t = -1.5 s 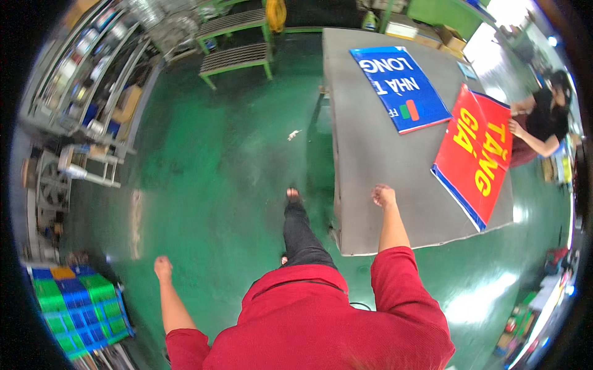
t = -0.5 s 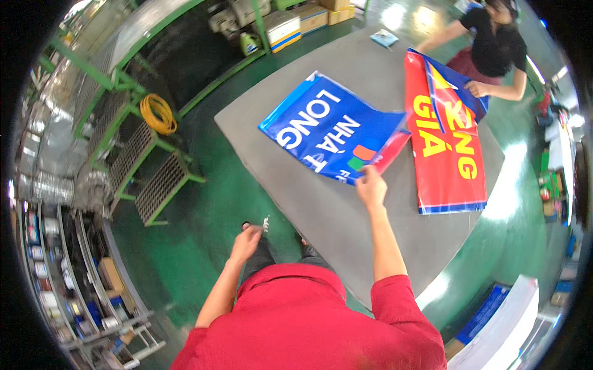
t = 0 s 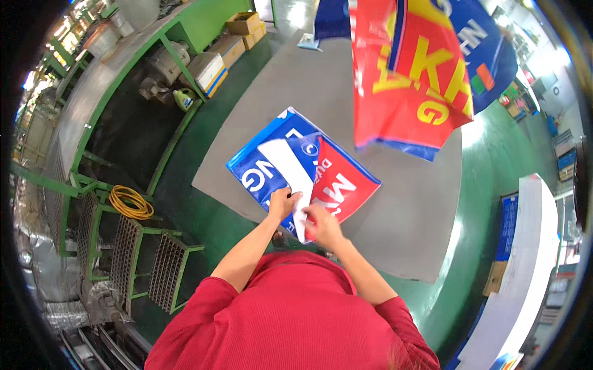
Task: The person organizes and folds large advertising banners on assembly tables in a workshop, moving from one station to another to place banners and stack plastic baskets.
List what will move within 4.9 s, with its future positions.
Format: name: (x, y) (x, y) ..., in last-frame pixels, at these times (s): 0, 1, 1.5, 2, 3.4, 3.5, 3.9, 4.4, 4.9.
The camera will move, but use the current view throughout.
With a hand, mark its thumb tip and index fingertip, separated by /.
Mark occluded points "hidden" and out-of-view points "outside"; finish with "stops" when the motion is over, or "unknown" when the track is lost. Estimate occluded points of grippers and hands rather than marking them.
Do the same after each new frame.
blue and red 35% discount banner: (301, 171) (246, 164) (257, 159) (242, 173) (94, 173) (82, 182) (151, 199) (183, 193) (198, 177)
left hand: (299, 193)/(293, 196) (283, 174)/(292, 174) (278, 164)/(299, 173) (300, 178)/(304, 180) unknown
right hand: (302, 224)/(304, 213) (285, 181)/(287, 176) (287, 176)/(290, 170) (308, 173)/(317, 171) (172, 27)/(177, 17) (171, 22)/(183, 5) (116, 139)/(134, 123) (438, 34)/(433, 19) (511, 60)/(508, 48)

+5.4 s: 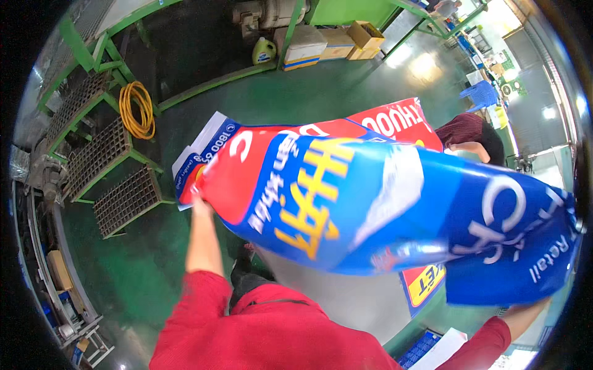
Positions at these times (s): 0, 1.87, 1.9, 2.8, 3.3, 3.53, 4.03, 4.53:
blue and red 35% discount banner: (343, 190) (353, 210) (356, 211) (371, 280) (344, 255) (341, 253) (347, 259) (353, 244)
left hand: (202, 183)/(208, 178) (239, 70)/(249, 73) (233, 84)/(244, 86) (245, 262)/(244, 259) (234, 247)/(235, 248) (208, 212)/(216, 214) (211, 194)/(216, 197) (209, 189)/(214, 193)
right hand: (551, 245)/(553, 237) outside/(470, 366) outside/(467, 368) outside (325, 348)/(312, 345) (323, 352)/(316, 352) (321, 353)/(318, 354) (309, 358)/(316, 356)

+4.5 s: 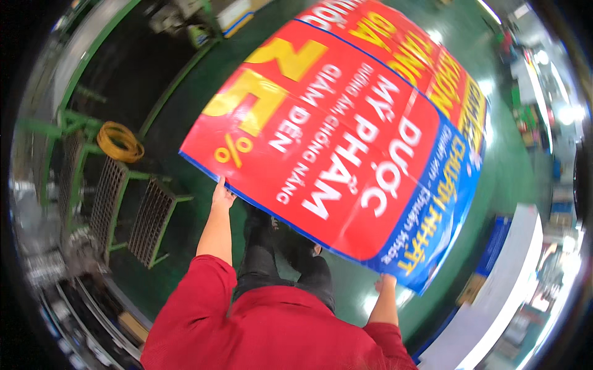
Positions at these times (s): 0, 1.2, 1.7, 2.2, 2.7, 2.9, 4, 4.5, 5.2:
blue and red 35% discount banner: (375, 157) (293, 86) (486, 280) stops
left hand: (222, 173)/(228, 174) (194, 149)/(200, 152) (157, 136)/(157, 139) (208, 194)/(211, 193) (251, 208)/(248, 204) (316, 224)/(316, 218) (408, 299)/(406, 297) (442, 366)/(439, 365) (460, 366)/(460, 364)
right hand: (376, 281)/(381, 277) (254, 132)/(272, 118) (234, 160)/(242, 159) (226, 292)/(230, 291) (307, 306)/(311, 302) (305, 328)/(307, 326) (397, 364)/(396, 363) outside outside

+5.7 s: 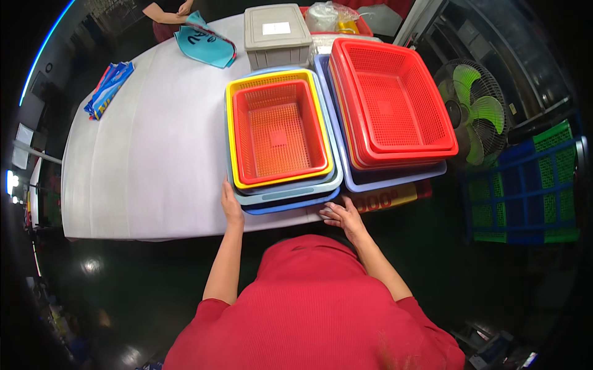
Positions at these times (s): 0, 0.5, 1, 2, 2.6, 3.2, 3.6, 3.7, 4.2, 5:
turquoise and red banner: (206, 43) (206, 43) (206, 43) (206, 43) (206, 43) (206, 43) (206, 43) (206, 43) (206, 43) (182, 43)
left hand: (224, 182)/(228, 174) (229, 181)/(238, 173) (235, 180)/(242, 175) (232, 176)/(238, 171) (227, 162)/(225, 159) (226, 165)/(227, 161) (230, 163)/(231, 159) (230, 163)/(231, 159) (195, 134)/(203, 134) (153, 56)/(155, 64)
right hand: (332, 203)/(342, 196) (328, 202)/(327, 196) (332, 199)/(332, 197) (354, 214)/(354, 210) (425, 107)/(425, 97) unknown

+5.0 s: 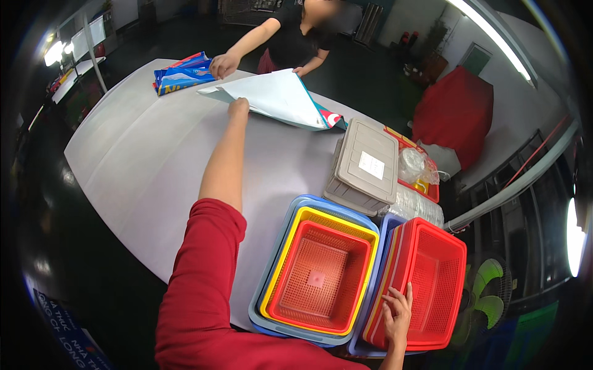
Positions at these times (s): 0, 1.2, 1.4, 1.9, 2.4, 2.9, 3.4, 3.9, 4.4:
turquoise and red banner: (276, 100) outside outside (375, 351) (372, 279) (373, 268) (372, 270) (365, 269) (354, 276)
right hand: (387, 305)/(385, 300) outside outside unknown

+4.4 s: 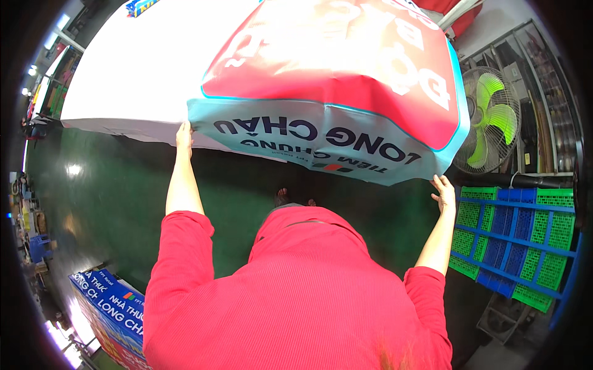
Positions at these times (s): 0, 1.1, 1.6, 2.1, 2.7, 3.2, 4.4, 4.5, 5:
turquoise and red banner: (334, 65) (305, 21) stops
left hand: (187, 120)/(189, 121) (218, 186)/(221, 184) (174, 244)/(177, 242) (204, 242)/(205, 239) (145, 194)/(148, 194) (139, 115)/(135, 108) unknown
right hand: (435, 175)/(434, 177) (347, 191)/(346, 190) (284, 204)/(287, 199) (208, 168)/(208, 168) (144, 121)/(142, 121) (187, 104)/(187, 92) (177, 95)/(178, 85) (178, 95)/(178, 85) (180, 89)/(179, 79)

